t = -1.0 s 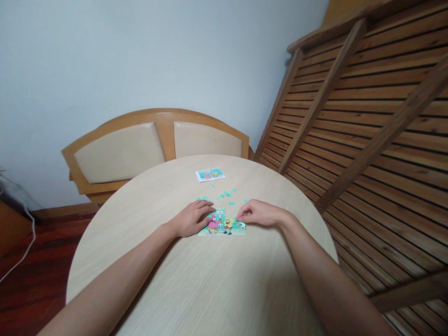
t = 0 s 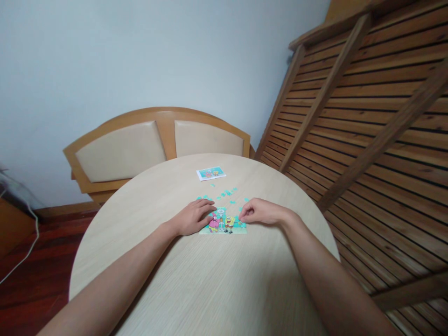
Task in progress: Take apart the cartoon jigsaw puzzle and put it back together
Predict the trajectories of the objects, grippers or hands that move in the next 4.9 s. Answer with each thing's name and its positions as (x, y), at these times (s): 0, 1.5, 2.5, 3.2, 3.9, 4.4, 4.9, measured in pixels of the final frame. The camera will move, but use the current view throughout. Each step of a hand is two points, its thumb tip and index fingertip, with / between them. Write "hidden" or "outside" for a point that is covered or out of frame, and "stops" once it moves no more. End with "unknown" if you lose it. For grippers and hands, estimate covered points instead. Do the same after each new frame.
turquoise jigsaw piece: hidden (197, 200) (205, 208) (207, 212) stops
left hand: (214, 218)/(218, 211) (197, 202)/(198, 198) (204, 208)/(204, 207) (208, 208)/(208, 211) (208, 209)/(209, 212) stops
right hand: (242, 223)/(241, 224) (246, 203)/(245, 200) (249, 202)/(245, 200) (228, 225)/(224, 210) (229, 228)/(224, 212) stops

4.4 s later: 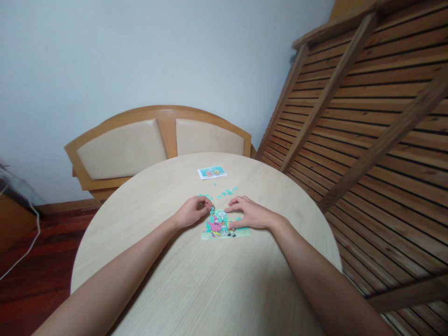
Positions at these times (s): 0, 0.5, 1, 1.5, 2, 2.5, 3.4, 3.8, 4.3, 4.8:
turquoise jigsaw piece: (211, 212) (211, 212) (208, 208) (218, 209) (236, 202) hidden hidden hidden (231, 209) (216, 209)
left hand: (212, 208)/(212, 210) (211, 209)/(212, 211) (208, 206)/(212, 208) (218, 207)/(219, 207) (196, 199)/(198, 194) (201, 204)/(203, 199) (220, 224)/(226, 214) (219, 224)/(223, 215) (220, 221)/(222, 209) (215, 208)/(216, 210)
right hand: (230, 230)/(224, 213) (230, 230)/(224, 213) (230, 230)/(223, 213) (223, 214)/(219, 205) (238, 205)/(234, 202) (230, 205)/(226, 199) (235, 208)/(229, 202) (234, 212)/(231, 208) (231, 212)/(229, 209) (219, 210)/(218, 207)

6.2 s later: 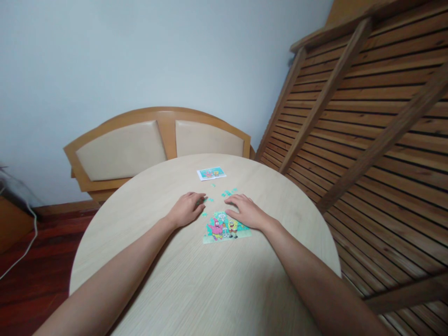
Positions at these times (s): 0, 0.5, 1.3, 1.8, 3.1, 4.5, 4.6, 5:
turquoise jigsaw piece: (206, 199) (204, 202) (218, 206) (233, 214) (230, 216) stops
left hand: (204, 206)/(207, 197) (202, 206)/(207, 203) (217, 210)/(217, 202) (221, 229)/(228, 220) (222, 229)/(227, 218) (195, 202)/(196, 202) stops
right hand: (226, 212)/(224, 203) (226, 213)/(224, 205) (224, 210)/(219, 207) (233, 216)/(231, 214) (232, 218)/(229, 218) (240, 204)/(236, 198) (240, 204)/(236, 199) (234, 213)/(231, 204)

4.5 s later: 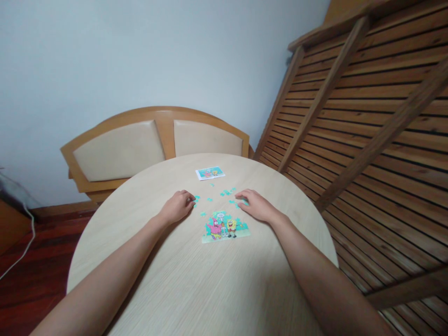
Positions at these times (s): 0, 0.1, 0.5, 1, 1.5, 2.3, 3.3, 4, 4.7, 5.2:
turquoise jigsaw piece: (194, 203) (194, 203) (195, 201) (211, 205) (222, 207) (230, 215) (232, 216) stops
left hand: (194, 202)/(194, 202) (193, 202)/(195, 202) (194, 202)/(196, 202) (208, 203)/(210, 205) (217, 216)/(221, 210) (218, 224)/(224, 219) (218, 224)/(223, 218) (218, 224)/(223, 218) (219, 224)/(224, 219) (201, 204)/(200, 196)
right hand: (239, 204)/(235, 198) (239, 204)/(235, 198) (233, 213)/(229, 204) (220, 225)/(216, 211) (227, 207)/(221, 206) (229, 217)/(229, 215) (232, 211)/(231, 212) (230, 202)/(228, 190) (237, 205)/(225, 198) (238, 198)/(231, 194)

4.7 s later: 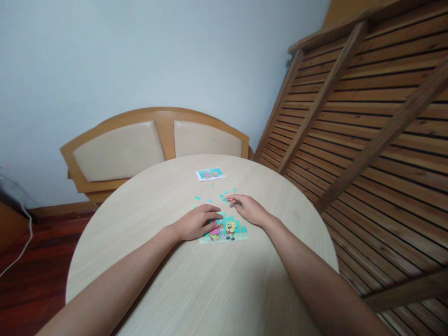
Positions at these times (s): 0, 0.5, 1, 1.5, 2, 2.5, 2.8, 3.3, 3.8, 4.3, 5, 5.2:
green patterned jigsaw piece: hidden hidden hidden (200, 205) (199, 209) (202, 213) (203, 213) (189, 201) (191, 202) (192, 202) stops
turquoise jigsaw piece: hidden hidden hidden hidden hidden hidden (240, 200) (240, 200) (239, 201) (239, 201) (230, 208) (218, 212)
left hand: (219, 225)/(225, 220) (201, 205)/(200, 197) (200, 203)/(200, 196) (192, 196)/(195, 193) (196, 210)/(203, 209) (201, 216)/(207, 212) (203, 217)/(207, 213) (186, 204)/(188, 201) (188, 204)/(190, 203) (201, 212)/(205, 207) (207, 213)/(211, 211) (215, 214)/(217, 215)
right hand: (237, 206)/(225, 199) (239, 200)/(232, 195) (211, 190)/(211, 186) (200, 206)/(198, 205) (208, 232)/(205, 217) (226, 219)/(221, 213) (255, 200)/(253, 201) (253, 202)/(251, 202) (237, 199)/(234, 196) (237, 202)/(235, 202) (234, 212)/(227, 207) (218, 217)/(215, 207)

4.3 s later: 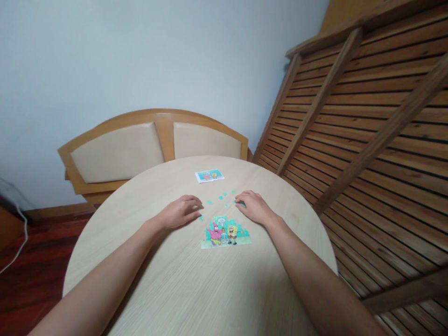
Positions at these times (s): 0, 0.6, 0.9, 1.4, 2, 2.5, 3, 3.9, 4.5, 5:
green patterned jigsaw piece: (192, 204) (193, 203) (194, 202) (194, 202) (194, 202) (194, 202) (194, 202) (191, 206) (195, 206) (207, 215)
turquoise jigsaw piece: (238, 203) (230, 209) (217, 214) (207, 230) stops
left hand: (200, 214)/(204, 209) (206, 215)/(210, 212) (215, 216)/(217, 217) (209, 228)/(210, 231) (205, 237)/(207, 239) (206, 238)/(209, 236) (194, 206)/(197, 198) (189, 207)/(192, 204) (196, 205)/(197, 206) (206, 212)/(206, 213)
right hand: (237, 204)/(235, 203) (233, 214)/(227, 209) (218, 219)/(214, 209) (214, 236)/(208, 221) (216, 239)/(208, 229) (215, 238)/(208, 229) (215, 240)/(209, 228) (215, 241)/(209, 229) (214, 239)/(209, 228) (214, 221)/(210, 214)

